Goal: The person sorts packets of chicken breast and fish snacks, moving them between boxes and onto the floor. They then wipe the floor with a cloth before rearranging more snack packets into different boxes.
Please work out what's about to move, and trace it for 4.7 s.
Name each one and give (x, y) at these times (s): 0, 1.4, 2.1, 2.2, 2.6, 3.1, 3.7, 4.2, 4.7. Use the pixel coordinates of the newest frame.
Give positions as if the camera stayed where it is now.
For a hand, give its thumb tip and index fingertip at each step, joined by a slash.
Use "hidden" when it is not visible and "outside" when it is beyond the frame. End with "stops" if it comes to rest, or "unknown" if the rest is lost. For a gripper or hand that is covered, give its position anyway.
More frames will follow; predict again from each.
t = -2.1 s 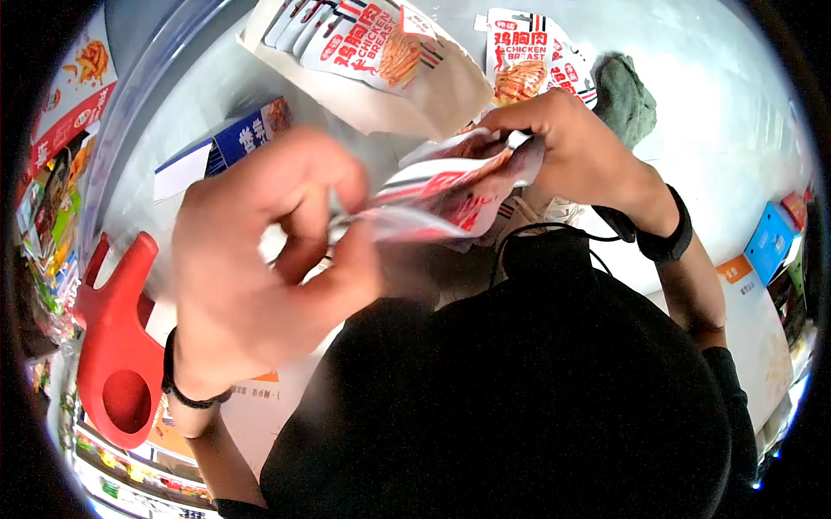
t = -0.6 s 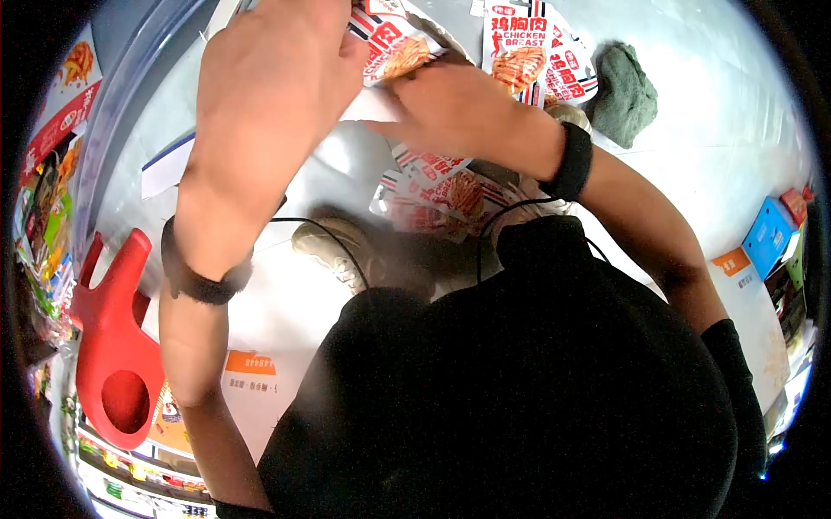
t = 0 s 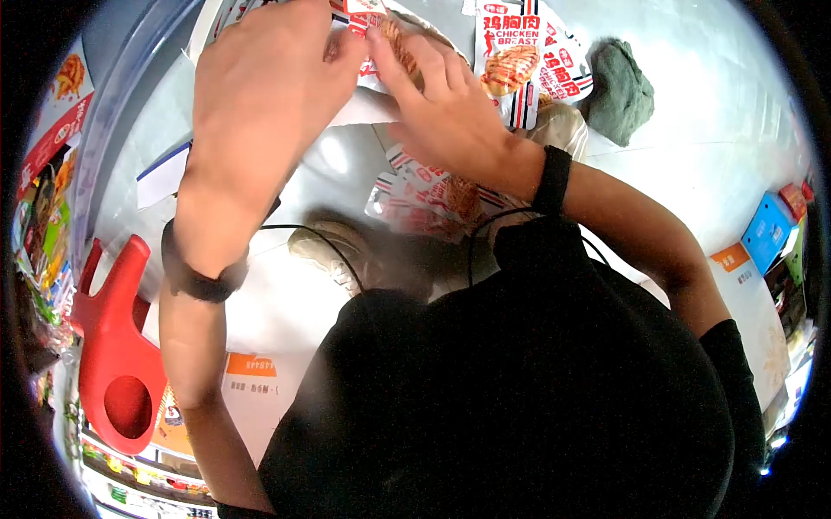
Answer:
chicken breast packet: (383, 45) (336, 54) hidden hidden hidden hidden hidden hidden hidden
chicken breast packet: hidden (425, 199) (357, 70) (350, 57) (378, 51) (373, 52) (365, 45) (359, 38) (370, 38)
chicken breast packet: hidden (370, 213) (370, 213) (370, 213) (370, 213) (370, 213) (370, 213) (410, 169) hidden
left hand: (331, 38)/(324, 24) (284, 40)/(285, 5) (293, 31)/(284, 7) (294, 38)/(284, 11) unknown
right hand: (395, 116)/(372, 38) (466, 178)/(448, 147) (387, 61)/(384, 34) (380, 63)/(376, 32) (376, 52)/(400, 20) (373, 38)/(396, 7) (404, 184)/(383, 169) (422, 185)/(421, 171) (478, 110)/(446, 74)

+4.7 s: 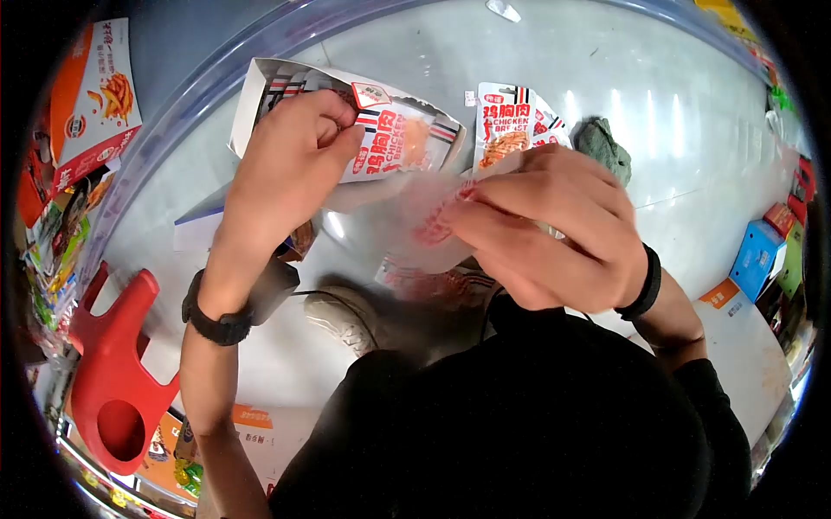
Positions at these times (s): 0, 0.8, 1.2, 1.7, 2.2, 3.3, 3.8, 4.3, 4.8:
chicken breast packet: (441, 218) (389, 156) (427, 128) (439, 128) (445, 132) (409, 133) (406, 134) hidden hidden
chicken breast packet: (422, 282) (422, 282) (422, 282) (422, 282) (422, 282) hidden (427, 281) (408, 141) (406, 142)
left hand: (355, 130)/(346, 136) (372, 129)/(368, 137) (381, 137)/(365, 132) (374, 126)/(364, 123) (374, 133)/(365, 128) (344, 113)/(324, 107) (353, 118)/(344, 109) (375, 124)/(373, 128) (374, 141)/(369, 117)
right hand: (483, 219)/(467, 204) (388, 184)/(360, 171) (405, 188)/(396, 183) (407, 152)/(420, 91) (396, 123)/(423, 87) (402, 281)/(399, 270) (430, 280)/(422, 267) (380, 122)/(381, 88) (405, 146)/(389, 92)

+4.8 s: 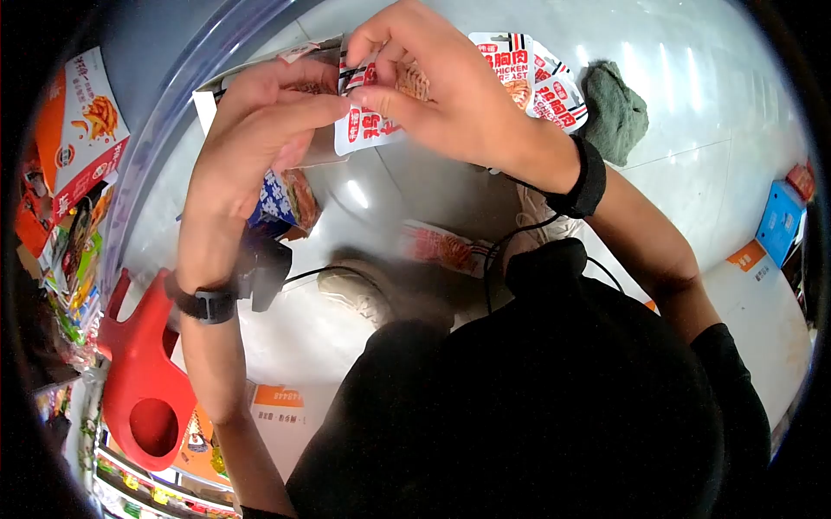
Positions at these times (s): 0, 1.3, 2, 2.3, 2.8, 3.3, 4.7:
white chicken breast display box: (312, 97) (312, 87) (309, 78) (306, 76) (296, 82) (282, 104) (279, 106)
chicken breast packet: (387, 101) (333, 78) (320, 65) (314, 60) (315, 64) (257, 112) hidden
left hand: (344, 104)/(342, 82) (276, 85)/(282, 100) (262, 59)/(285, 71) (253, 59)/(282, 68) (282, 71)/(255, 76) (378, 131)/(309, 100) (215, 169)/(175, 126)
right hand: (378, 104)/(351, 51) (408, 107)/(397, 40) (398, 75)/(387, 36) (396, 64)/(384, 31) (368, 72)/(387, 38) (326, 33)/(360, 48) (283, 73)/(313, 71)

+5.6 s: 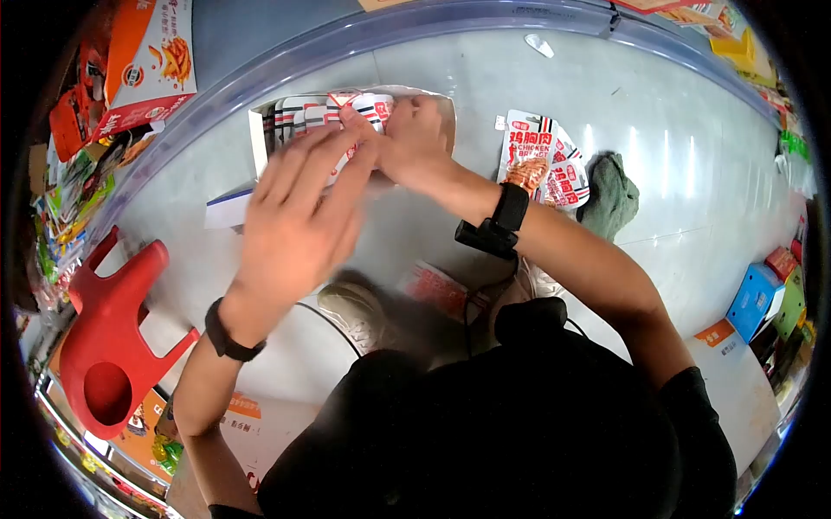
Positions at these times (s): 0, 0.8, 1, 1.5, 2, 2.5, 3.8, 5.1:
chicken breast packet: (526, 156) (516, 167) (501, 179) (413, 178) (376, 179) (363, 184) (373, 150) hidden
chicken breast packet: (564, 179) (564, 179) (564, 179) (564, 179) (564, 179) hidden (522, 204) hidden
left hand: (346, 177)/(353, 122) (368, 174)/(364, 115) (370, 177)/(371, 124) (368, 182)/(364, 132) (367, 185)/(363, 136) (368, 206)/(361, 137) (374, 177)/(373, 126) (383, 183)/(380, 162)
right hand: (343, 119)/(405, 104) (527, 149)/(549, 106) (524, 152)/(535, 130) (480, 189)/(457, 167) (463, 185)/(416, 174) (406, 173)/(385, 167) (559, 199)/(560, 187) (454, 167)/(443, 160)

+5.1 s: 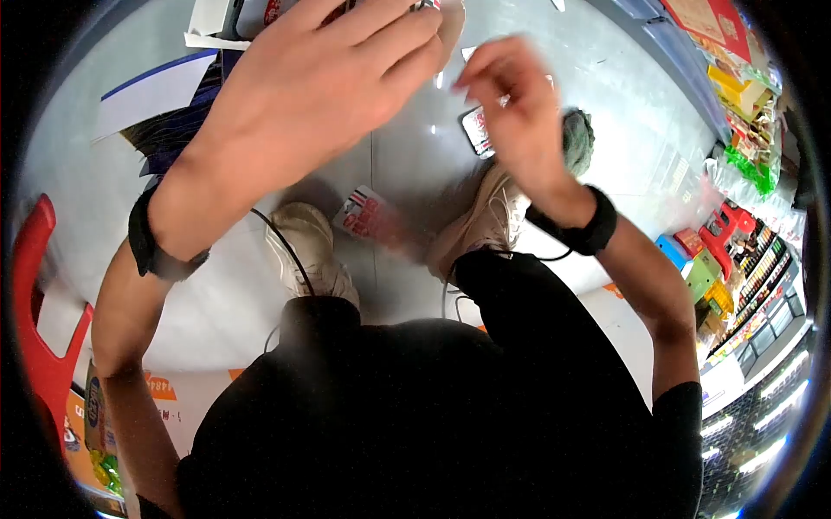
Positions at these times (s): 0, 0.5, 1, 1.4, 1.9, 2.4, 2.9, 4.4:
chicken breast packet: (379, 223) (372, 232) (466, 192) (500, 79) (493, 59) (442, 8) (433, 15) hidden
chicken breast packet: (483, 127) (483, 127) (483, 127) (483, 127) (483, 127) (483, 127) (505, 118) (510, 55)
left hand: (436, 67)/(433, 39) (388, 71)/(424, 34) (405, 103)/(424, 35) (395, 88)/(436, 29) (386, 79)/(481, 16) (389, 62)/(436, 9) (384, 55)/(406, 16) (394, 66)/(410, 19)
right hand: (475, 80)/(469, 68) (377, 234)/(394, 233) (498, 172)/(492, 166) (510, 26)/(502, 22) (496, 13)/(482, 11) (482, 15)/outside (521, 116)/(568, 97) (530, 73)/(542, 52)

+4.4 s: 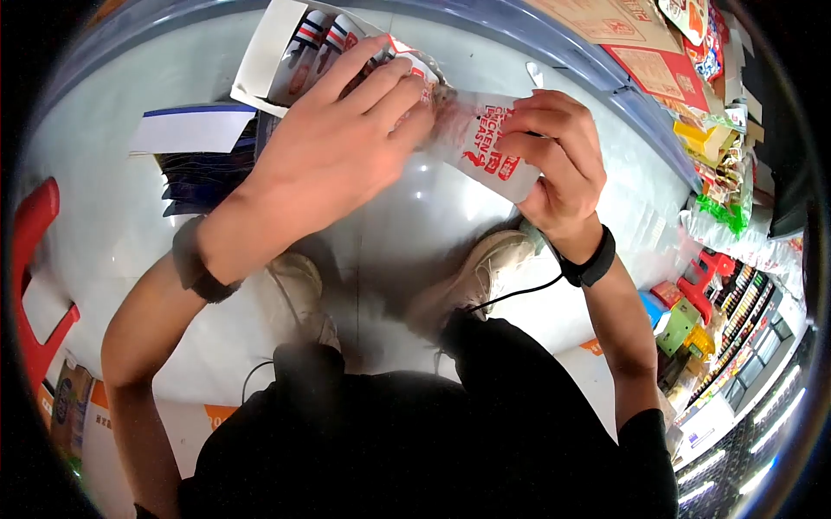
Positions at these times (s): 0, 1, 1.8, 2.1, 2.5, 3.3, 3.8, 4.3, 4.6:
white chicken breast display box: (338, 67) (338, 67) (339, 84) (354, 91) (350, 87) (357, 76) (331, 96) (407, 109) (481, 111)
chicken breast packet: (483, 140) hidden (387, 86) (392, 111) (361, 111) (394, 125) hidden hidden hidden
left hand: (391, 144)/(408, 106) (408, 170)/(423, 136) (304, 64)/outside (298, 57)/(295, 1) (310, 22)/outside (322, 215)/(258, 132) (374, 202)/(330, 119) (381, 219)/(353, 123) (445, 220)/(430, 109)
right hand: (498, 155)/(508, 138) (440, 128)/(454, 98) (394, 118)/(392, 71) (400, 131)/(391, 83) (374, 136)/(326, 83) (429, 123)/(472, 72) (371, 195)/(383, 114) (370, 218)/(420, 135) (414, 193)/(473, 145)

